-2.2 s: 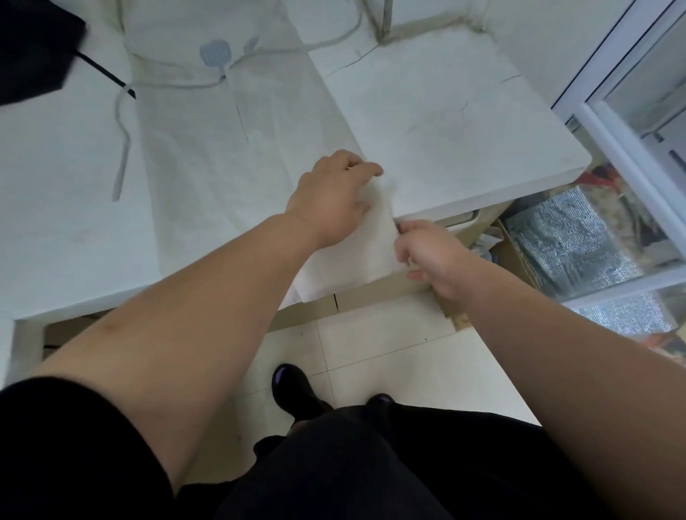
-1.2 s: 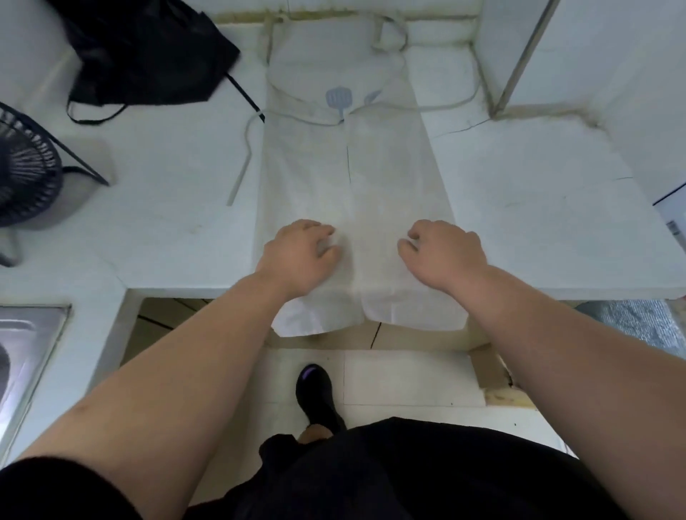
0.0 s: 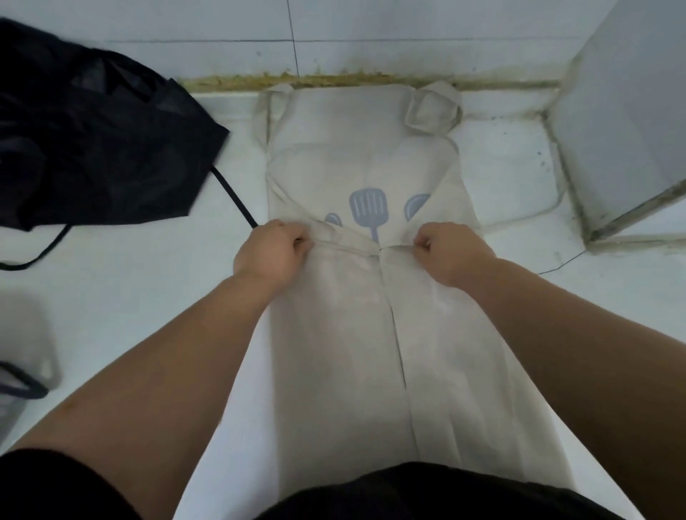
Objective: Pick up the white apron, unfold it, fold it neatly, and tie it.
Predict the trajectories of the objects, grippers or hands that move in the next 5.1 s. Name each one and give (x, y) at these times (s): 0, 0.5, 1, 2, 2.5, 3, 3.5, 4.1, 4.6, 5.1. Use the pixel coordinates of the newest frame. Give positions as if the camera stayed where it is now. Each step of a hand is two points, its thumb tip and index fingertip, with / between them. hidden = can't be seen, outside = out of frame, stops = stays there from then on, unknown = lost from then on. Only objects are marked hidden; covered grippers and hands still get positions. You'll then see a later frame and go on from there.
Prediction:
white apron: (386, 287) (389, 290) (387, 294) (416, 401) (424, 447) (431, 487) outside outside (413, 457) (402, 435)
left hand: (306, 237)/(305, 245) (220, 261)/(222, 244) (362, 299)/(341, 255) (321, 515)/(314, 473) outside outside outside outside outside outside
right hand: (418, 242)/(416, 244) (483, 244)/(492, 227) (393, 291)/(406, 249) (527, 472)/(496, 428) outside/(606, 515) outside/(648, 518) outside outside outside (524, 515)/outside

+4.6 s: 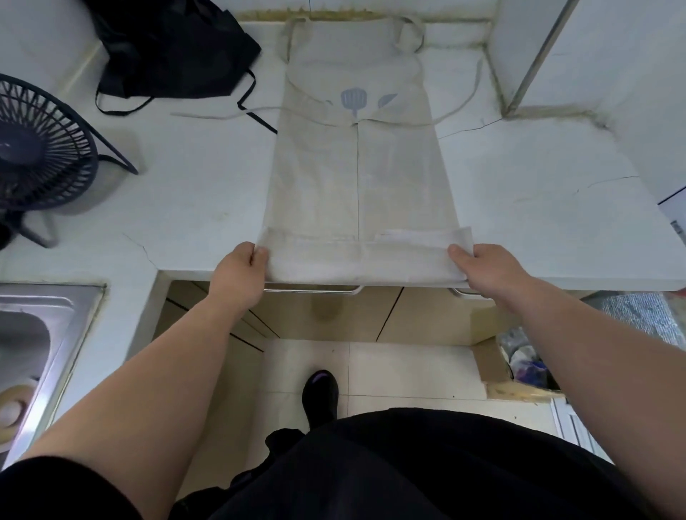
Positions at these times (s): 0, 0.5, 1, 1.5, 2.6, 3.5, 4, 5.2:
white apron: (358, 163) (354, 164) (353, 164) (352, 165) (350, 146) (348, 148) (346, 132) (349, 124)
left hand: (259, 244)/(255, 269) (249, 256)/(250, 276) (249, 261)/(245, 255) (229, 272)/(261, 253) (245, 225)/(237, 250) (306, 229)/(292, 199) (296, 248)/(290, 209) (260, 189)/(242, 179)
right hand: (450, 243)/(452, 265) (437, 247)/(467, 268) (439, 260)/(452, 253) (468, 269)/(442, 258) (446, 231)/(450, 255) (394, 231)/(412, 207) (392, 221)/(400, 237) (427, 196)/(445, 184)

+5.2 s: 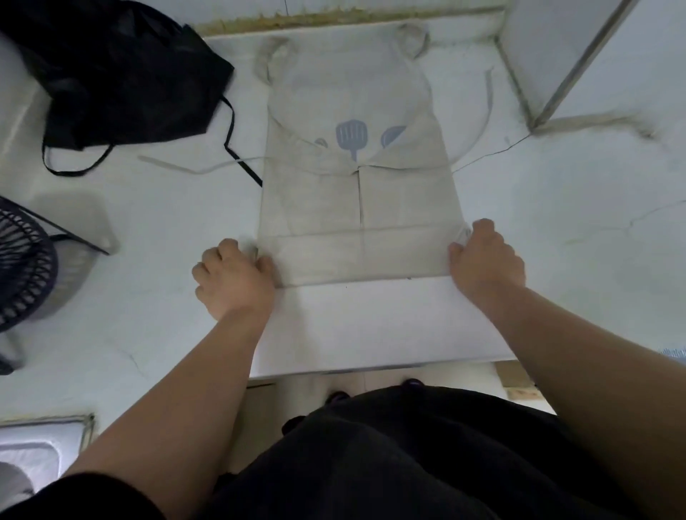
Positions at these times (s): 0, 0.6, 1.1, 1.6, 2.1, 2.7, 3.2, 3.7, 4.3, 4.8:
white apron: (358, 169) (358, 167) (359, 153) (360, 147) (356, 146) (356, 148) (351, 144) (351, 129) stops
left hand: (260, 258)/(236, 246) (337, 281)/(313, 226) (298, 254)/(307, 242) (277, 212)/(276, 214) (364, 231)/(365, 196) (323, 224)/(312, 190) (305, 233)/(318, 201) (280, 176)/(279, 181) (355, 207)/(339, 165) (325, 179)/(328, 182)
right hand: (458, 246)/(476, 228) (392, 282)/(413, 222) (404, 237)/(417, 239) (449, 213)/(454, 216) (375, 228)/(369, 188) (410, 229)/(435, 193) (381, 207)/(402, 196) (429, 159)/(438, 155) (376, 199)/(375, 161) (381, 158)/(410, 175)

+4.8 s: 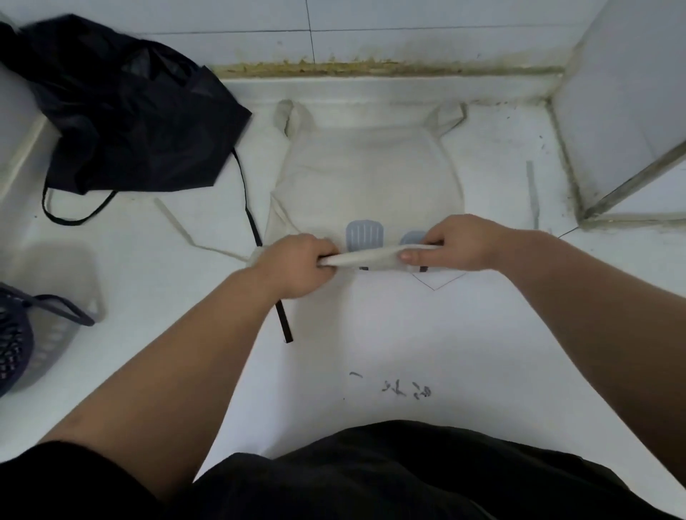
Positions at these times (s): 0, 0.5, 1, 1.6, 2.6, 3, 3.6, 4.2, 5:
white apron: (368, 209) (362, 217) (356, 216) (355, 238) (361, 263) (371, 285) (381, 281) (373, 284) (379, 285)
left hand: (334, 263)/(337, 261) (356, 269)/(361, 229) (362, 285)/(337, 230) (330, 252)/(307, 263) (334, 299)/(307, 249) (321, 322)/(333, 296) (356, 284)/(367, 247) (320, 294)/(292, 260) (313, 283)/(300, 272)
right hand: (398, 251)/(430, 265) (375, 266)/(385, 229) (389, 265)/(397, 229) (418, 242)/(428, 244) (385, 306)/(398, 249) (423, 324)/(420, 295) (419, 266)/(411, 244) (423, 294)/(448, 255) (419, 298)/(419, 272)

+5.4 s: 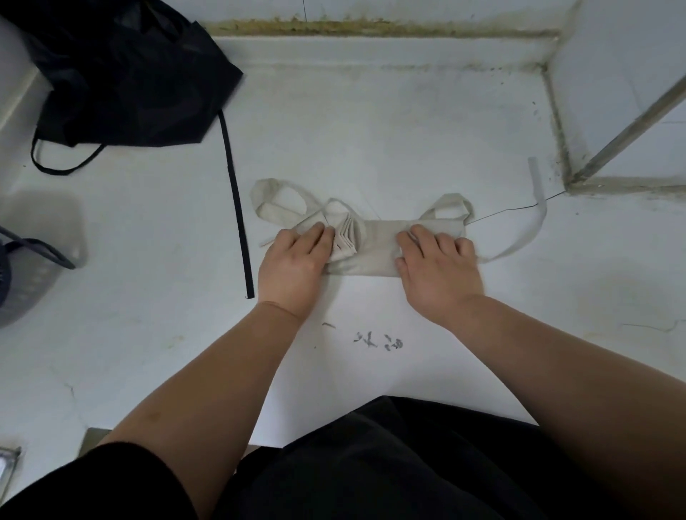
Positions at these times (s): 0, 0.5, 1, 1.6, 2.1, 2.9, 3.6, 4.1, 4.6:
white apron: (377, 248) (385, 239) (388, 240) (365, 238) (380, 240) (369, 247) stops
left hand: (306, 251)/(322, 238) (346, 246)/(343, 234) (349, 257)/(353, 222) (362, 259)/(363, 235) (375, 249)/(371, 246) (357, 217)/(359, 228) (362, 214)/(352, 235) (370, 211)/(373, 231) (355, 213)/(361, 225)
right hand: (403, 259)/(410, 248) (420, 245)/(484, 220) (436, 221)/(452, 238) (381, 239)/(379, 229) (411, 246)/(400, 233) (366, 210)/(363, 226) (368, 219)/(361, 237) (365, 230)/(360, 231) (392, 212)/(393, 192)

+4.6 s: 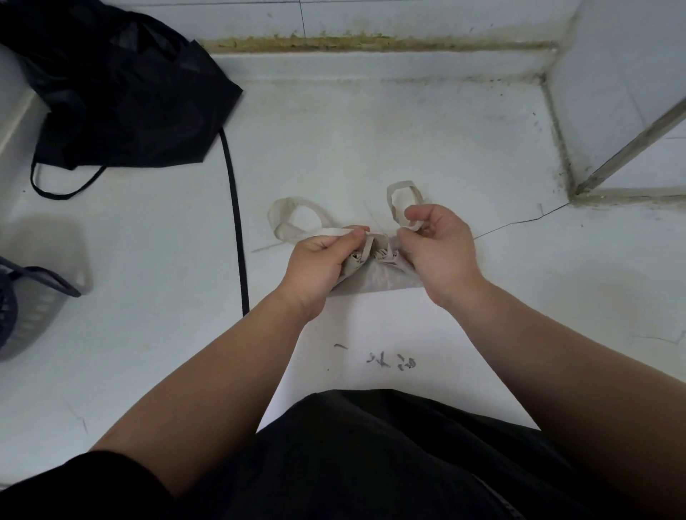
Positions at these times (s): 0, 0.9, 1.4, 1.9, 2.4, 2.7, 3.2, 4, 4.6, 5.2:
white apron: (375, 264) (373, 260) (367, 230) (377, 236) (371, 230) (385, 240) (368, 238) (370, 255) (369, 262) (369, 266)
left hand: (364, 233)/(370, 245) (308, 242)/(315, 263) (308, 225)/(307, 226) (311, 221)/(319, 247) (363, 240)/(324, 230) (366, 226)/(357, 267) (353, 205)/(341, 246) (356, 220)/(367, 218) (359, 227)/(350, 217) (359, 228)/(367, 230)
right hand: (400, 231)/(402, 212) (444, 252)/(436, 241) (409, 246)/(412, 216) (417, 207)/(437, 238) (376, 235)/(408, 230) (397, 238)/(405, 237) (383, 218)/(377, 205) (370, 217)/(372, 218) (370, 225)/(359, 230) (368, 213)/(379, 210)

